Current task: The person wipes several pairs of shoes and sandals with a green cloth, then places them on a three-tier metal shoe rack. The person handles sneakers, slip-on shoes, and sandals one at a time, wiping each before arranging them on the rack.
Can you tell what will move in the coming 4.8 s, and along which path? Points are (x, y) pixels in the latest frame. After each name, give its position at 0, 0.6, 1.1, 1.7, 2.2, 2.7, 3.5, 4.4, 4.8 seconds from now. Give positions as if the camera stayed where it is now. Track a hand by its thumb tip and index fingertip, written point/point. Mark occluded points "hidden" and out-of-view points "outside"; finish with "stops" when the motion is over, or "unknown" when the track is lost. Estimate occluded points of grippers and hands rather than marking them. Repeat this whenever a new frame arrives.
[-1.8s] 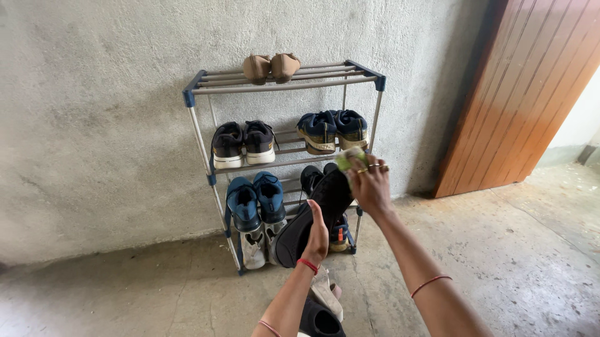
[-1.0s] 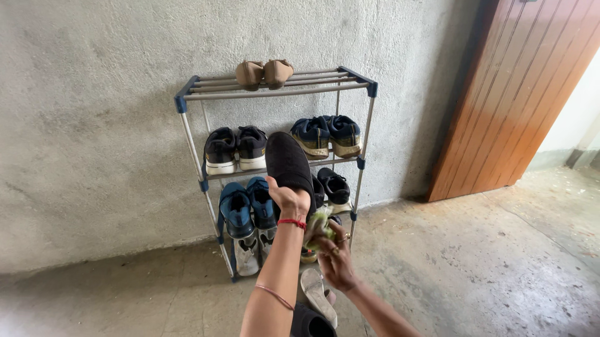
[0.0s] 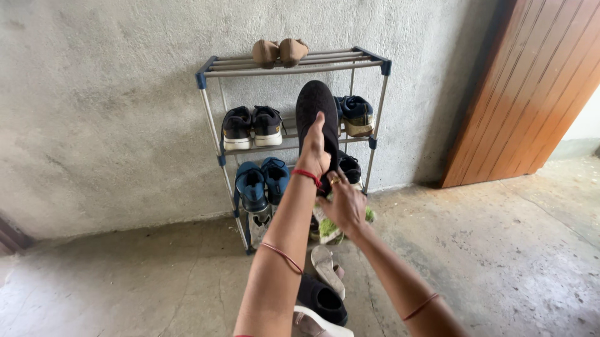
green and white cloth: (336, 225) (356, 129) (365, 88) (364, 77) (288, 84) (275, 90) (310, 177) (326, 273) (326, 282)
black slip-on shoe: (317, 126) (338, 47) (340, 22) (333, 13) (260, 26) (251, 43) hidden hidden hidden
tan flat shoe: (265, 53) (265, 53) (267, 50) (289, 52) stops
tan flat shoe: (292, 51) (292, 51) (292, 51) (312, 54) stops
left hand: (320, 112)/(319, 126) (287, 78)/(264, 48) (276, 64)/(258, 43) (301, 63)/(287, 44) (250, 73)/(240, 64) (250, 73)/(240, 59) (276, 189)/(263, 162) (310, 290)/(302, 274) (311, 286)/(303, 272)
right hand: (319, 198)/(330, 172) (341, 106)/(362, 74) (351, 67)/(365, 46) (347, 55)/(361, 33) (270, 62)/(284, 38) (261, 71)/(274, 43) (314, 159)/(317, 159) (323, 273)/(326, 265) (331, 291)/(325, 271)

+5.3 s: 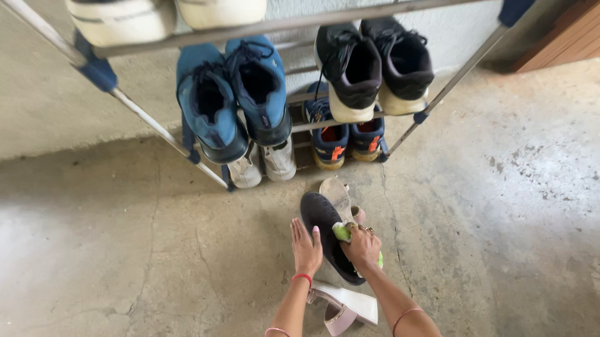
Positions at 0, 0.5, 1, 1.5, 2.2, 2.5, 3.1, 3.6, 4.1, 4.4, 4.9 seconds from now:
green and white cloth: (345, 233) (382, 176) (409, 240) (450, 276) (581, 203) outside (525, 123) hidden outside (384, 294) (403, 241)
black slip-on shoe: (328, 234) (341, 123) (364, 103) (343, 137) (318, 166) (299, 175) (323, 126) (313, 69) (281, 56) (275, 54) (323, 58)
left hand: (316, 227)/(296, 217) (327, 193)/(357, 223) (297, 195)/(367, 138) (316, 226)/(398, 174) outside/(389, 209) outside/(381, 197) (157, 295)/(334, 190) (232, 205)/(324, 127) (193, 163)/(271, 96) (188, 162)/(239, 88) (454, 153)/(308, 107)
right hand: (344, 242)/(349, 227) (378, 191)/(399, 163) (385, 253)/(415, 199) (441, 283)/(482, 250) (501, 211)/(573, 191) unknown

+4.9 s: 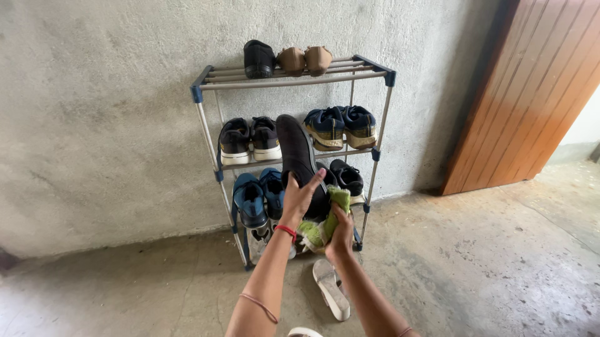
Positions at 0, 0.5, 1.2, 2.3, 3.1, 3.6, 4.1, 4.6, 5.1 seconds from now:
green and white cloth: (328, 217) (329, 187) (334, 208) (292, 186) (239, 93) (269, 108) (270, 107) (283, 153) (347, 258)
black slip-on shoe: (300, 164) (297, 186) (275, 214) (278, 133) (216, 71) (218, 63) (219, 61) (230, 71) (230, 71)
left hand: (321, 171)/(291, 169) (281, 169)/(296, 176) (306, 204)/(299, 208) (226, 156)/(229, 157) (209, 111)/(202, 81) (206, 109)/(199, 76) (209, 109)/(206, 79) (262, 168)/(256, 144) (314, 278)/(311, 258)
right hand: (336, 205)/(330, 203) (318, 211)/(308, 198) (336, 209)/(327, 189) (281, 176)/(289, 164) (232, 71)/(238, 58) (234, 104)/(218, 79) (237, 100)/(228, 75) (282, 152)/(281, 138) (343, 255)/(343, 245)

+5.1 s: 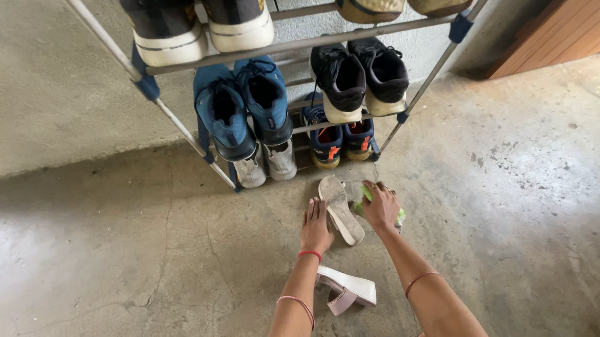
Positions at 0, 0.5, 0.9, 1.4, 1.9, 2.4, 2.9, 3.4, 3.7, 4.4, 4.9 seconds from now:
green and white cloth: (371, 201) (373, 223) (365, 213) (373, 216) (373, 220) (340, 196) (370, 230) (357, 240) (353, 244) (382, 257) (370, 234)
pink wedge sandal: (340, 209) (340, 209) (339, 202) (330, 210) (330, 210) (325, 191) (307, 189) (298, 214) (289, 219) (281, 244) (284, 246)
left hand: (326, 226)/(321, 200) (333, 232)/(327, 212) (324, 222)/(316, 205) (325, 223)/(332, 229) (316, 209)/(323, 212) (310, 192)/(330, 182) (286, 193)/(323, 181) (331, 237)/(343, 209) (322, 261)/(344, 234) (300, 247)/(331, 287) (267, 251)/(287, 293)
right hand: (366, 197)/(366, 183) (362, 206)/(373, 208) (358, 196)/(360, 199) (379, 202)/(383, 197) (374, 229)/(376, 210) (348, 210)/(340, 187) (375, 236)/(358, 220) (359, 253)/(356, 236) (360, 257)/(336, 246) (319, 279)/(318, 243) (372, 255)/(356, 252)

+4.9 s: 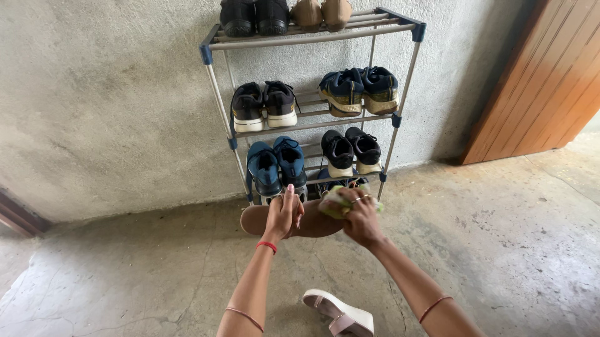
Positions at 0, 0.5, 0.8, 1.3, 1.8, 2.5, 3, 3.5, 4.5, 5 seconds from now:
green and white cloth: (341, 201) (336, 197) (335, 192) (333, 194) (319, 212) (356, 150) (321, 170) (315, 240) (351, 169) (336, 186)
pink wedge sandal: (295, 219) (292, 209) (290, 202) (286, 193) (293, 210) (315, 172) (301, 167) (287, 164) (316, 193) (313, 178)
left hand: (289, 184)/(296, 214) (283, 177)/(295, 204) (281, 170)/(296, 194) (285, 168)/(291, 159) (289, 177)/(289, 177) (278, 158)/(298, 156) (259, 159)/(278, 153) (248, 167)/(265, 157) (325, 181)/(319, 191) (286, 158)/(296, 183)
right hand: (344, 215)/(334, 211) (339, 214)/(328, 209) (340, 207)/(327, 203) (336, 204)/(325, 192) (324, 222)/(311, 216) (357, 152)/(355, 128) (321, 189)/(319, 162) (316, 233)/(327, 221) (341, 190)/(352, 156) (336, 189)/(330, 173)

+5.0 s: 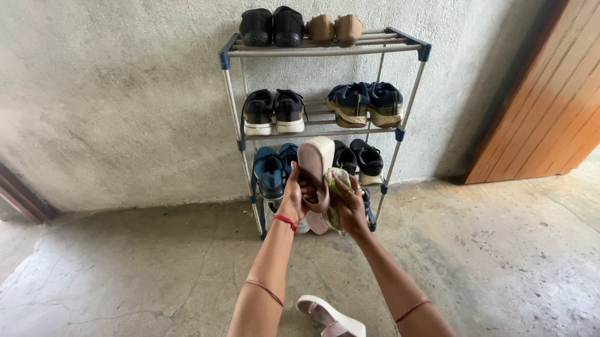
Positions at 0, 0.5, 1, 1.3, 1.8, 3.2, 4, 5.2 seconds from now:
green and white cloth: (337, 192) (334, 213) (345, 175) (344, 164) (332, 191) (425, 43) (416, 62) (349, 310)
pink wedge sandal: (316, 183) (297, 185) (302, 192) (287, 194) (278, 191) (410, 14) (393, 23) hidden
left hand: (291, 161)/(299, 187) (266, 170)/(288, 183) (282, 167)/(286, 192) (276, 161)/(289, 191) (297, 170)/(292, 187) (326, 72)/(318, 42) (331, 79)/(323, 49) (312, 298)/(301, 284)
right hand: (337, 195)/(332, 178) (334, 217)/(327, 204) (341, 174)/(352, 158) (342, 168)/(339, 153) (313, 225)/(322, 181) (407, 25)/(436, 9) (410, 64)/(417, 45) (341, 325)/(323, 302)

